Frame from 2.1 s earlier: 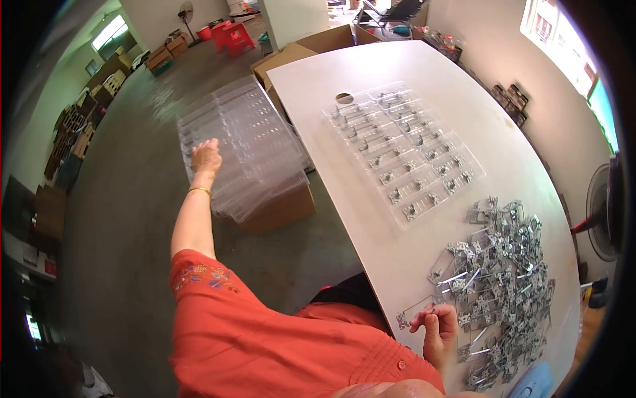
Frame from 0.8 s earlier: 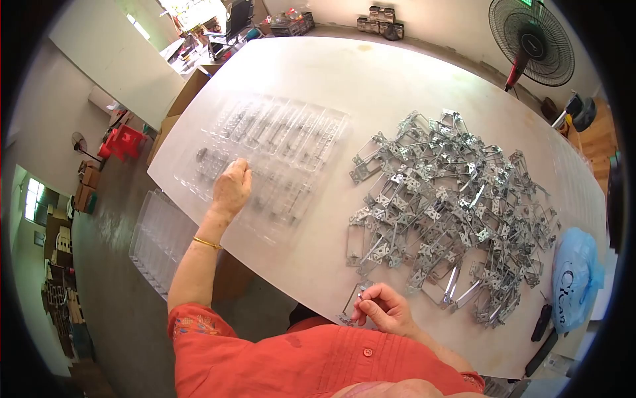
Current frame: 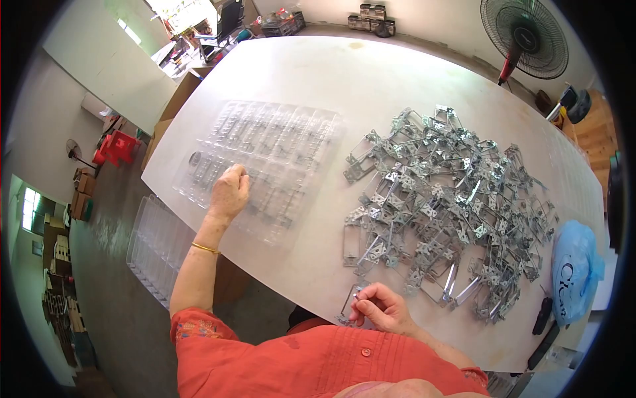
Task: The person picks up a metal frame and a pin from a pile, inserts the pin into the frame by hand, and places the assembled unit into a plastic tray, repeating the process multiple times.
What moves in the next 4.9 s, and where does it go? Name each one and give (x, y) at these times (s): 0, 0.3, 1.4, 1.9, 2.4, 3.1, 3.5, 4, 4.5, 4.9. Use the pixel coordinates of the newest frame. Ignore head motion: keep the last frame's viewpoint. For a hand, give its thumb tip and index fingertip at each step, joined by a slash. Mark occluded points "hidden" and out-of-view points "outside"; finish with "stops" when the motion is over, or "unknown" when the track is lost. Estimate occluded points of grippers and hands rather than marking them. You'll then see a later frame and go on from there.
metal wire frame with end plates: (351, 304) (351, 305) (351, 305) (349, 315) (343, 325) (342, 306) (356, 294) (351, 293) stops
small metal pin: (357, 296) (360, 295) (370, 292) (366, 293) (355, 306) (354, 309) (363, 293) (350, 300) stops
left hand: (247, 176)/(245, 175) (247, 174)/(245, 173) (323, 277)/(326, 268) (335, 291)/(346, 286) (339, 294)/(348, 292) (333, 279)/(337, 278) (344, 287)/(345, 278) (337, 277)/(348, 274) (338, 284)/(349, 281) (341, 287)/(348, 282)

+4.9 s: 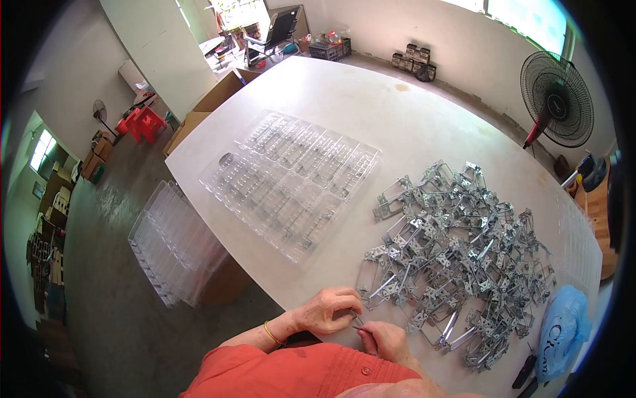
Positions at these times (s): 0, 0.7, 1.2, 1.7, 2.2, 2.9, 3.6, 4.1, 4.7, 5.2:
metal wire frame with end plates: (358, 322) (358, 323) (358, 322) (360, 323) (361, 321) (361, 327) (363, 322) (362, 324) (362, 320) (375, 314)
small metal pin: (359, 328) (360, 326) (362, 327) (367, 326) (367, 325) hidden hidden hidden (376, 324) (387, 321)
left hand: (350, 315)/(359, 312) (350, 319)/(359, 312) (354, 322)/(361, 312) (354, 322)/(357, 310) (359, 322)/(367, 307) (365, 323)/(373, 314) (361, 317)/(370, 307) (358, 322)/(363, 315) (356, 317)/(358, 301) (358, 306)/(359, 296)
right hand: (361, 333)/(366, 328) (362, 331)/(367, 327) (363, 332)/(369, 328) (363, 331)/(371, 326) (368, 330)/(375, 324) (370, 329)/(378, 325) (372, 327)/(380, 325) (370, 327)/(379, 324) (371, 329)/(382, 324) (385, 326)/(393, 321)

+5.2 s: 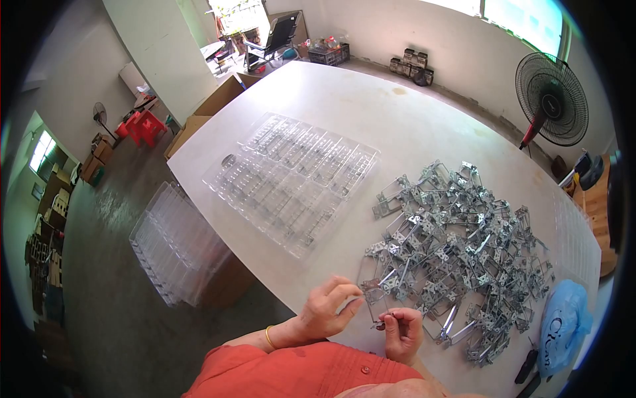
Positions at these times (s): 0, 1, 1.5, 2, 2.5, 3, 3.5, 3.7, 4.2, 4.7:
metal wire frame with end plates: (377, 307) (380, 317) (380, 318) (377, 315) (377, 313) (376, 314) (382, 306) (381, 306) (371, 321) (374, 345)
small metal pin: (389, 314) (393, 312) (394, 314) (386, 320) (396, 316) (406, 312) (418, 304) (417, 304) (410, 306) (406, 307)
left hand: (360, 299)/(361, 289) (364, 325)/(371, 322) (373, 330)/(378, 318) (366, 322)/(367, 315) (360, 325)/(359, 319) (357, 323)/(357, 314) (350, 307)/(354, 295) (357, 311)/(362, 299) (350, 329)/(354, 323) (360, 334)/(381, 333)
right hand: (386, 319)/(395, 314) (389, 319)/(398, 313) (384, 321)/(394, 320) (384, 321)/(394, 320) (392, 324)/(400, 319) (395, 319)/(403, 308) (406, 312)/(412, 302) (405, 311)/(411, 301) (403, 312)/(405, 304) (384, 311)/(379, 313)

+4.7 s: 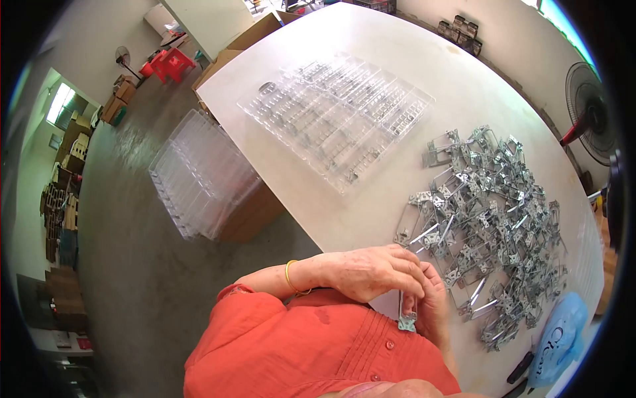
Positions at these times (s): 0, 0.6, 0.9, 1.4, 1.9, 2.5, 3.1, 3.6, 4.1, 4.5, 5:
metal wire frame with end plates: (408, 303) (412, 283) (417, 264) (419, 259) (421, 259) (401, 279) (402, 253) (407, 260) (415, 276) (396, 262) (239, 99)
small metal pin: (445, 267) (439, 266) (452, 273) (451, 274) (450, 273) (435, 264) (438, 266) (430, 271) (443, 272) (416, 266) hidden
left hand: (398, 288)/(421, 291) (400, 298)/(405, 293) (393, 265)/(401, 258) (391, 250)/(400, 242) (395, 261)/(402, 245) (409, 260)/(420, 253) (400, 233)/(401, 230) (402, 235)/(403, 232) (408, 275)/(417, 263) (377, 275)/(387, 268) (229, 115)/(235, 110)
right hand: (423, 268)/(415, 268) (439, 268)/(438, 263) (446, 272)/(450, 262) (443, 276)/(454, 262) (441, 275)/(451, 260) (433, 271)/(428, 261) (431, 272)/(429, 263) (420, 278)/(422, 267) (433, 275)/(438, 267) (409, 269)/(415, 260) (365, 269)/(365, 262)

